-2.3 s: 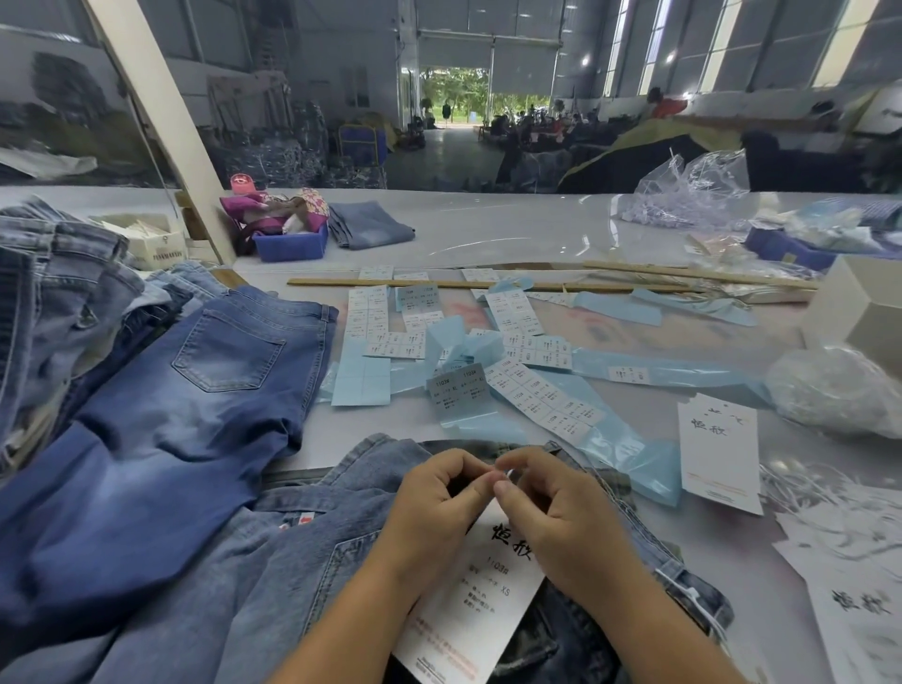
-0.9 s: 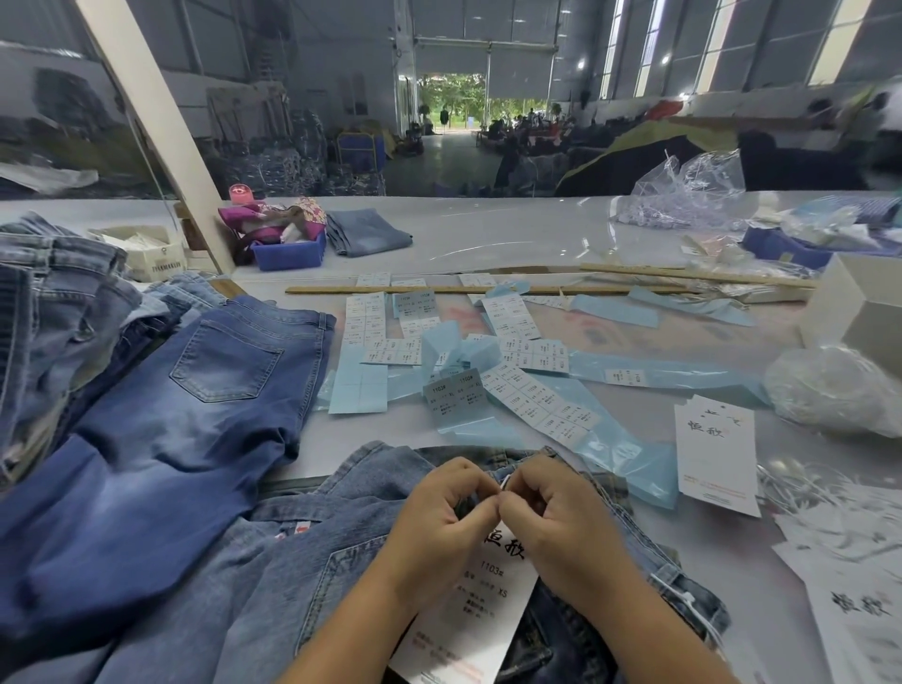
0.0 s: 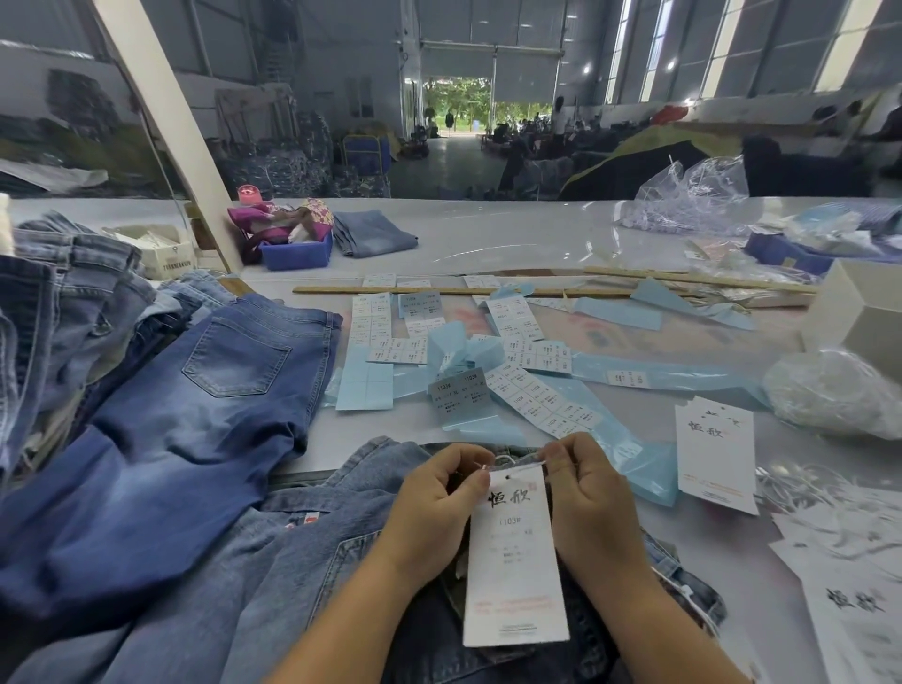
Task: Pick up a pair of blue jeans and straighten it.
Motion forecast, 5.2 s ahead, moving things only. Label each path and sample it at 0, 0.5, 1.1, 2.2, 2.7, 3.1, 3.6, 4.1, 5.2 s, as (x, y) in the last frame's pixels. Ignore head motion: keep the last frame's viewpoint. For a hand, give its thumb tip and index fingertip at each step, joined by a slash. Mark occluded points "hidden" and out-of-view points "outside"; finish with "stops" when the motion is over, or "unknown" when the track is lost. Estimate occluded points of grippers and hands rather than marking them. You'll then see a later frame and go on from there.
white printed hang tag: (513, 556) (623, 610) outside outside stops
blue jeans with buttoned camouflage pocket flap: (296, 592) (296, 592) (296, 592) (296, 592) (425, 632) (378, 577) (427, 650) (419, 656) (421, 648)
white tag string: (513, 463) (609, 462) outside hidden hidden hidden hidden hidden hidden
left hand: (487, 474)/(496, 463) (597, 519)/(576, 462) (823, 570)/(815, 536) (762, 471)/(750, 464) (530, 500)/(525, 484) (412, 400)/(427, 393) (513, 502)/(497, 445) (459, 482)/(480, 495) (480, 489)/(494, 462)
right hand: (549, 441)/(543, 469) (633, 461)/(630, 480) outside (808, 503)/(793, 493) (618, 553)/(665, 595) (588, 556)/(586, 478) (511, 581)/(519, 545) (500, 646)/(510, 514) (517, 646)/(554, 522)

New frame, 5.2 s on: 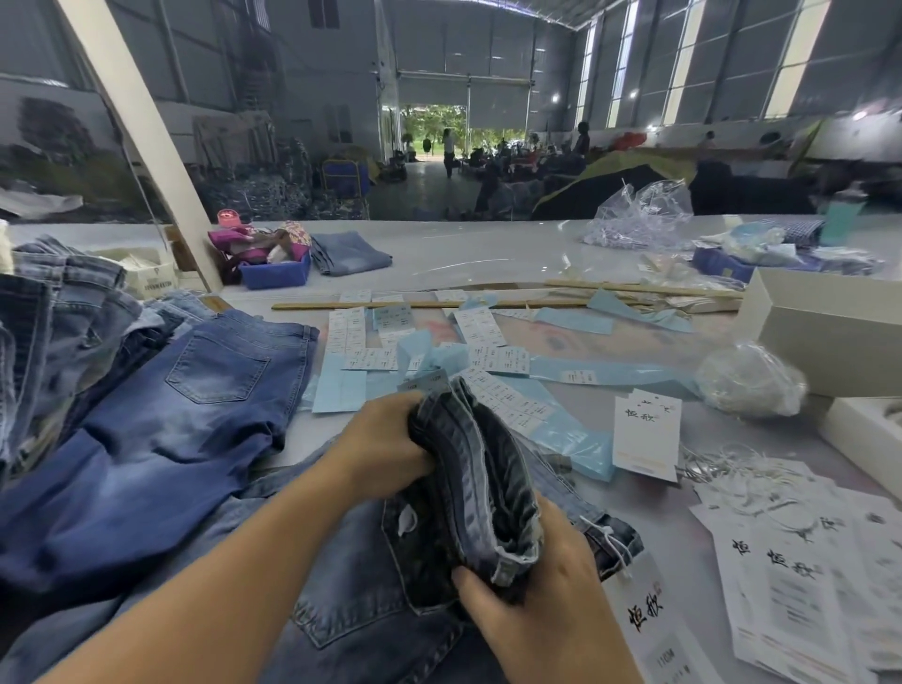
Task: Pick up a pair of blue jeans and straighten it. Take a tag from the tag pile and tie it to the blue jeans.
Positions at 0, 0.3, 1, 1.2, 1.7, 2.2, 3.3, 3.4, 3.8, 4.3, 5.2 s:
white printed hang tag: (662, 632) (662, 632) (662, 632) (662, 632) (662, 632) (662, 632) (662, 632) (662, 632) (662, 632) outside (664, 649)
blue jeans with buttoned camouflage pocket flap: (378, 585) (338, 539) (248, 456) (250, 447) (267, 431) (231, 440) (187, 431) (177, 422) (196, 406) stops
left hand: (431, 460)/(443, 438) (347, 393)/(357, 388) (139, 329)/(181, 293) (137, 364)/(173, 328) (183, 353)/(166, 348) (156, 335)/(133, 317) (118, 505)/(115, 468) (160, 482)/(160, 443) (433, 483)/(423, 456) (604, 523)/(609, 495) (603, 505)/(611, 515)
right hand: (453, 573)/(487, 479) (421, 516)/(521, 449) (256, 391)/(256, 353) (242, 372)/(229, 351) (259, 369)/(263, 359) (231, 365)/(284, 357) (165, 504)/(182, 456) (184, 518)/(195, 468) (448, 539)/(450, 540) (643, 558)/(635, 532) (604, 510)/(608, 526)

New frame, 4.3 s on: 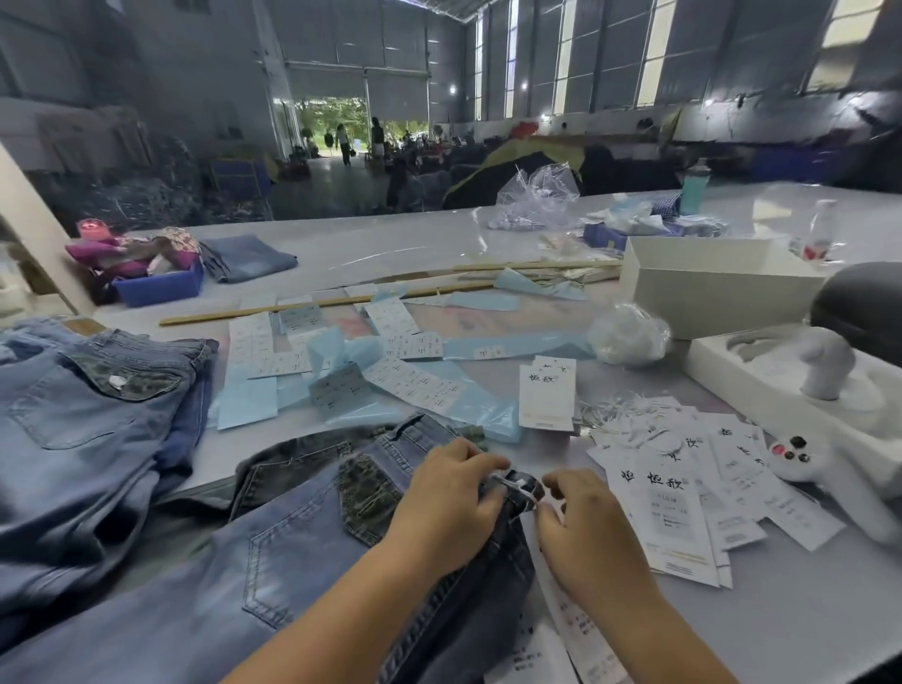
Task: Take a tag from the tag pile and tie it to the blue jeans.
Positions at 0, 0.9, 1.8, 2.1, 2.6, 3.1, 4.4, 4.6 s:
white printed hang tag: (575, 615) (561, 560) (550, 565) (551, 566) (551, 563) (565, 527) (621, 500) (632, 510)
white tag string: (519, 487) (510, 476) (522, 483) (520, 482) (516, 473) (470, 460) (715, 398) (698, 372)
left hand: (507, 476)/(511, 451) (506, 461)/(513, 468) (521, 470)/(518, 475) (510, 474)/(512, 489) (516, 466)/(520, 461) (476, 459)/(476, 451) (600, 469)/(600, 452) (615, 475)/(602, 453)
right hand: (544, 500)/(536, 480) (507, 465)/(511, 478) (514, 463)/(519, 485) (512, 465)/(517, 487) (516, 465)/(516, 475) (537, 469)/(540, 478) (694, 408)/(692, 414) (700, 372)/(702, 373)

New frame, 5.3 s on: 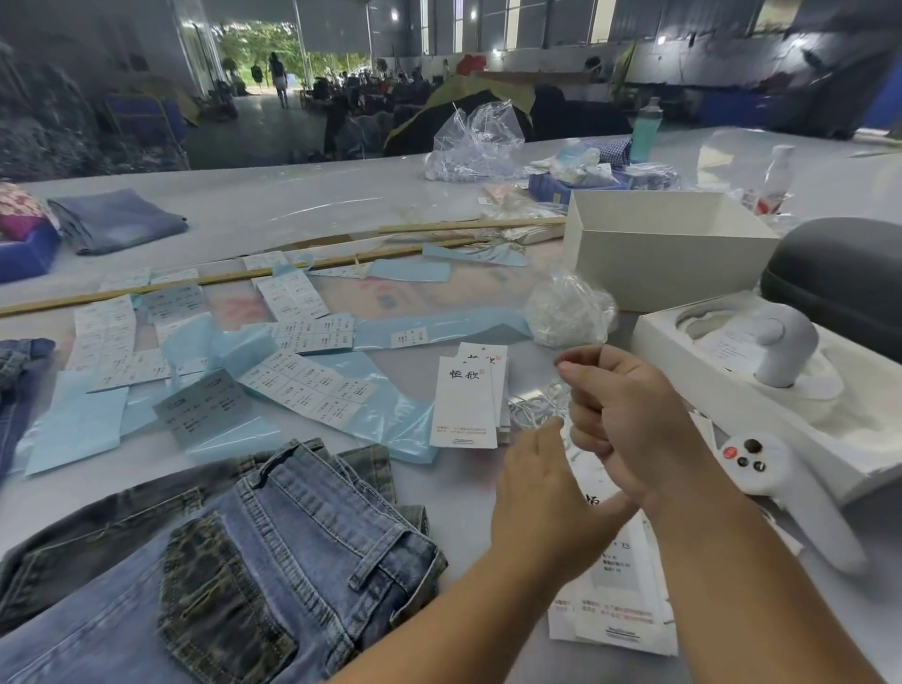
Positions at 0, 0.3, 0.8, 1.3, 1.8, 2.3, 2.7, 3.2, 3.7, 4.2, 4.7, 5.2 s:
white printed hang tag: (615, 571) (611, 568) (513, 538) stops
blue jeans with camouflage pocket flap: (197, 599) (197, 599) (197, 599) (221, 662) (196, 658) outside outside outside outside (72, 629) (154, 681) outside
left hand: (633, 484)/(567, 417) (595, 479)/(568, 447) (494, 448)/(541, 432) (314, 507)/(277, 468) (166, 515)/(171, 472) outside outside outside outside (17, 518)/(64, 474) outside outside
right hand: (559, 370)/(561, 369) (571, 361)/(564, 359) (544, 464)/(518, 432) (359, 567)/(419, 567) (246, 590)/(363, 451) outside outside outside outside (163, 517)/(215, 496) (326, 491)/(389, 468) (216, 554)/(295, 507)

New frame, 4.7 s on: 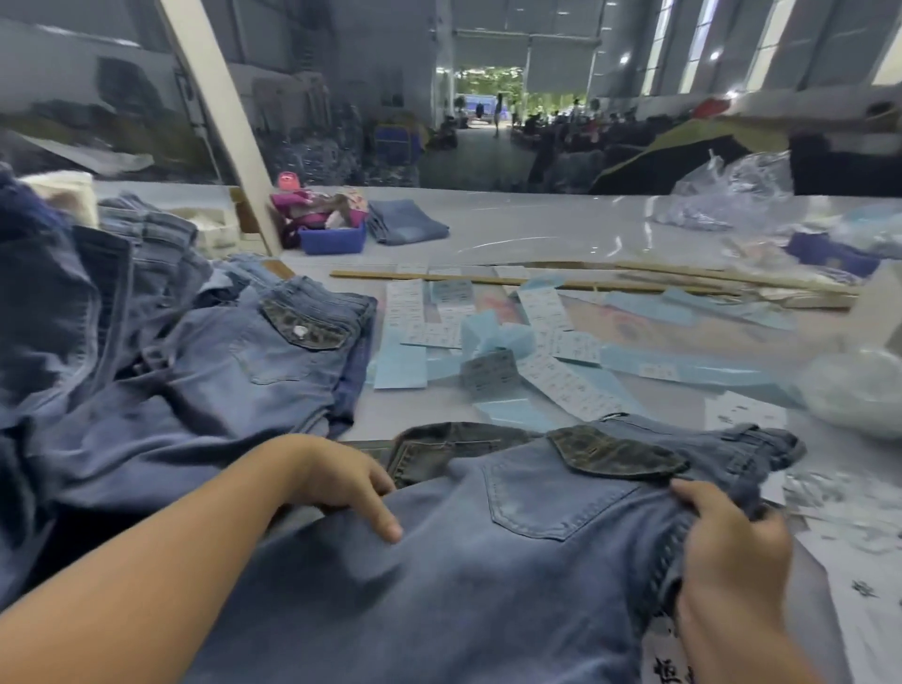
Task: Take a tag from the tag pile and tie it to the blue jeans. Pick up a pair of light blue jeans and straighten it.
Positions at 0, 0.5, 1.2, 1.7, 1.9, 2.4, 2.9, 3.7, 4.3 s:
white printed hang tag: (665, 656) (665, 656) (665, 656) (665, 656) (665, 656) (665, 656) (665, 656) (665, 656) outside
blue jeans with camouflage pocket flap: (486, 564) (389, 527) (110, 407) (189, 413) (186, 412) (201, 376) (226, 368) (287, 391) (287, 391)
white tag string: hidden hidden hidden hidden hidden hidden hidden (611, 602) (623, 580)
left hand: (389, 545)/(399, 534) (333, 399)/(276, 415) (74, 329)/(87, 382) (151, 390)/(115, 391) (143, 369)/(126, 367) (137, 358)/(137, 365) (259, 396)/(234, 364) (600, 538)/(592, 533) (613, 534)/(603, 550)
right hand: (668, 477)/(697, 480) (569, 490)/(613, 480) (309, 311)/(317, 273) (290, 341)/(295, 324) (280, 305)/(295, 280) (316, 308)/(338, 286) (294, 347)/(325, 310) (653, 584)/(674, 596) (650, 600)/(653, 591)

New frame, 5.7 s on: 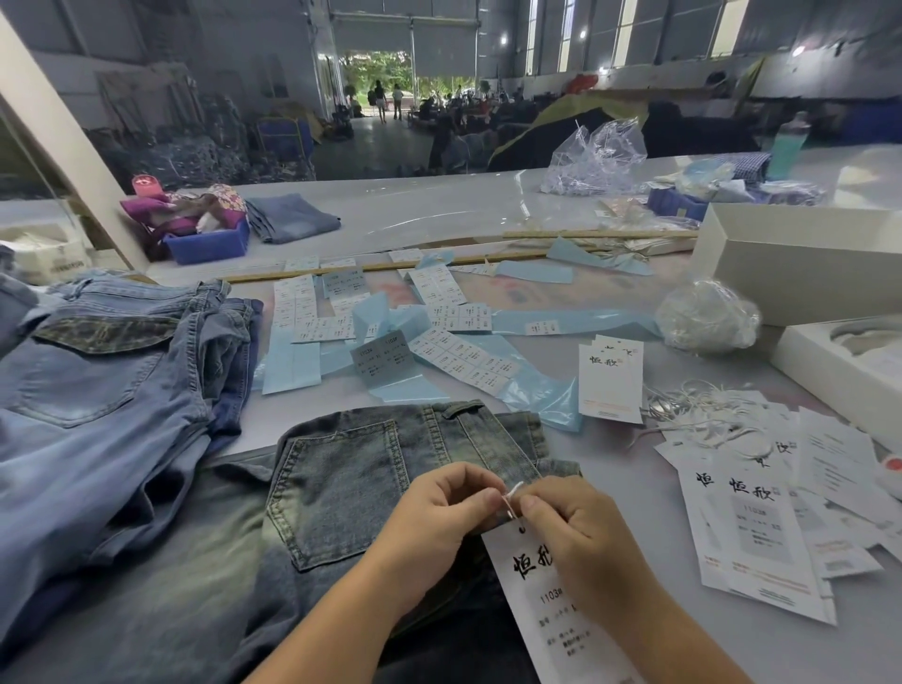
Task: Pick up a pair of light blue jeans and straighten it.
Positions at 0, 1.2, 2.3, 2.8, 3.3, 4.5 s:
white printed hang tag: (555, 606) (531, 609) (591, 559) (753, 538) (759, 527) (759, 527)
dark gray-green jeans: (345, 529) (345, 529) (345, 529) (345, 529) (345, 529) (317, 519)
white tag string: (510, 498) (504, 492) (627, 433) (745, 408) hidden hidden
left hand: (501, 498)/(508, 498) (480, 456)/(469, 443) (637, 511)/(630, 511) (731, 480)/(734, 472) (555, 419)/(543, 416) (409, 419)/(447, 462)
right hand: (521, 497)/(518, 528) (506, 536)/(512, 495) (633, 426)/(634, 440) (742, 395)/(747, 413) (723, 408)/(716, 409) (395, 544)/(420, 450)

